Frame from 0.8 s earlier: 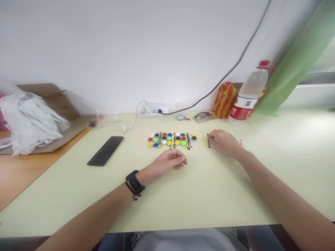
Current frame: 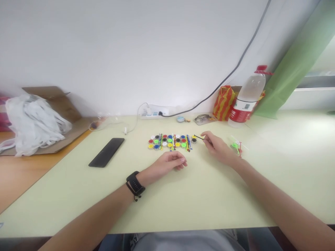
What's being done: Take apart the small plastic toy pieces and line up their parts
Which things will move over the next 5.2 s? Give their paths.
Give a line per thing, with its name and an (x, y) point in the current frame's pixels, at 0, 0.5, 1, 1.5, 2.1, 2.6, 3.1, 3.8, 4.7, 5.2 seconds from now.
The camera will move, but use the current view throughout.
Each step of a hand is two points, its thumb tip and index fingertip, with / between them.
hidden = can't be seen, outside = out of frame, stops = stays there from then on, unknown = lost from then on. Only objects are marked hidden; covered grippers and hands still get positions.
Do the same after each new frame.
black plastic stick: (200, 137) (200, 141) (204, 146) (195, 164) (185, 153) (179, 161) (179, 162) (187, 161) (187, 161) (184, 154)
black plastic disc: (194, 140) (194, 140) (199, 148) (193, 168) (189, 171) (183, 158) (182, 160) (185, 159) (185, 156) (182, 152)
left hand: (187, 160)/(186, 165) (187, 160)/(186, 165) (188, 163)/(187, 167) (192, 176)/(192, 169) (193, 176)/(192, 171) (189, 164)/(188, 158) (184, 163)/(187, 160) (187, 163)/(186, 156) (186, 161)/(185, 155) (183, 154)/(183, 151)
right hand: (206, 141)/(202, 139) (207, 145)/(200, 143) (210, 145)/(208, 149) (200, 161)/(199, 166) (192, 152)/(200, 161) (189, 162)/(192, 169) (191, 159)/(189, 163) (194, 148)/(189, 141) (187, 157)/(191, 162) (194, 146)/(201, 161)

